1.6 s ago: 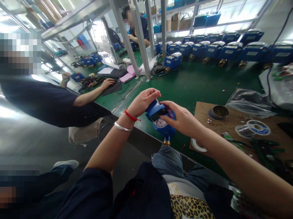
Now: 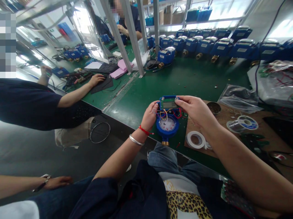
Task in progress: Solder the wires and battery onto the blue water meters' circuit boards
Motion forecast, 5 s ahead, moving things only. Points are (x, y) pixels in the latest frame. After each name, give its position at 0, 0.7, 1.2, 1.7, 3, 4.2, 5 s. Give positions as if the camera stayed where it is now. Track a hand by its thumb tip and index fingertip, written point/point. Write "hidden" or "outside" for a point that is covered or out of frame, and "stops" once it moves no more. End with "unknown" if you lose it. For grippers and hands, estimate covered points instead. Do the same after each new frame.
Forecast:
left hand: (158, 104)/(161, 102) (157, 108)/(158, 102) (160, 107)/(160, 105) (157, 106)/(158, 104) (158, 110)/(158, 109) (160, 119)/(167, 119) (163, 111)/(163, 112)
right hand: (174, 101)/(170, 99) (175, 100)/(174, 104) (175, 101)/(175, 106) (174, 101)/(174, 106) (163, 113)/(162, 111) (172, 118)/(170, 119) (176, 113)/(173, 114)

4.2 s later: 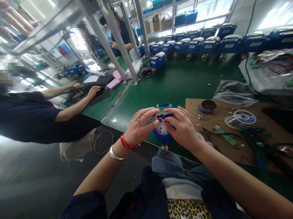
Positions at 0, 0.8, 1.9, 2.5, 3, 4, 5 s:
green and black wire stripper: (260, 145) (260, 145) (260, 145) (267, 144) (238, 138) (159, 121) (158, 119)
left hand: (154, 125)/(160, 124) (156, 116)/(157, 116) (154, 118)/(154, 117) (155, 117)/(154, 116) (153, 117)/(154, 116) (152, 117)/(153, 117) (151, 116)/(152, 118)
right hand: (166, 122)/(164, 123) (169, 117)/(167, 118) (236, 134)/(234, 128) (267, 162)/(287, 150) unknown

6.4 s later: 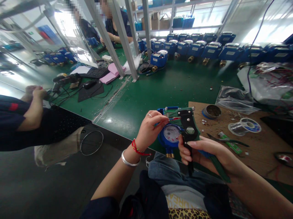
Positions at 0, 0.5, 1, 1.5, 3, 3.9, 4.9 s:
green and black wire stripper: (191, 134) (190, 134) (189, 134) (188, 135) (200, 124) stops
left hand: (167, 122)/(170, 122) (167, 122)/(168, 122) (167, 122)/(168, 123) (166, 122)/(168, 123) (113, 144)/(130, 120) (157, 123)/(155, 122) (144, 135)/(139, 129)
right hand: (189, 144)/(181, 144) (186, 143)/(181, 145) (185, 144)/(182, 146) (184, 144)/(180, 146) (200, 131)/(205, 123) (231, 151)/(220, 145) (263, 116)/(251, 112)

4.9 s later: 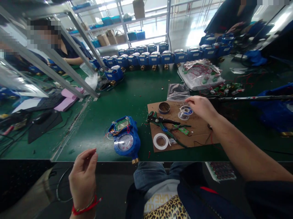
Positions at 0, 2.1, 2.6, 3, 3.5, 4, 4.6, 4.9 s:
left hand: (98, 155)/(95, 151) (88, 171)/(94, 164) (86, 183)/(95, 178) (104, 155)/(108, 150) (110, 147)/(112, 140) (95, 142)/(98, 141) (83, 141)/(87, 140) (85, 141)/(88, 137)

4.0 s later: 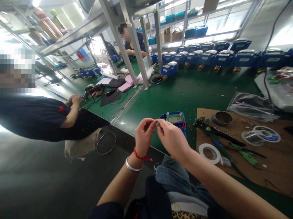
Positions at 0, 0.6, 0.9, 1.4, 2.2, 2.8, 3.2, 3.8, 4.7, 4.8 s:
left hand: (156, 123)/(156, 123) (146, 118)/(146, 119) (149, 119)/(149, 116) (151, 119)/(152, 116) (153, 122)/(150, 118) (156, 124)/(154, 125) (156, 126)/(155, 127) (155, 124)/(155, 125) (163, 122)/(163, 123) (163, 121)/(163, 123)
right hand: (160, 127)/(155, 123) (159, 126)/(157, 129) (157, 127)/(157, 130) (158, 126)/(157, 129) (156, 128)/(155, 127) (157, 128)/(158, 125) (159, 132)/(159, 128) (162, 130)/(162, 127) (160, 126)/(165, 124) (161, 126)/(166, 123)

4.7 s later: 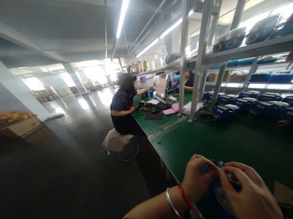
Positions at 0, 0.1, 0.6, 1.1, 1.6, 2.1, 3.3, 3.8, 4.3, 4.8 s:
blue water meter: (221, 195) (221, 195) (221, 195) (221, 195) (229, 195) (244, 204) stops
wired circuit board in blue tray: (223, 167) (223, 167) (223, 167) (223, 167) (230, 172) (236, 172) stops
round flux tin: outside outside outside outside outside outside (258, 185) (252, 186) outside outside
left hand: (223, 172)/(219, 172) (223, 171)/(220, 172) (228, 174)/(224, 174) (219, 169)/(218, 169) (219, 166)/(217, 166) (222, 172)/(222, 171) (232, 174)/(229, 176) (233, 177)/(230, 178) (222, 169)/(221, 171) (224, 171)/(222, 172)
right hand: (221, 174)/(223, 175) (222, 175)/(224, 174) (229, 179)/(229, 176) (250, 199)/(255, 186) (245, 201)/(253, 187) outside (259, 200)/(255, 160) (247, 196)/(239, 160) outside (278, 217)/(281, 201)

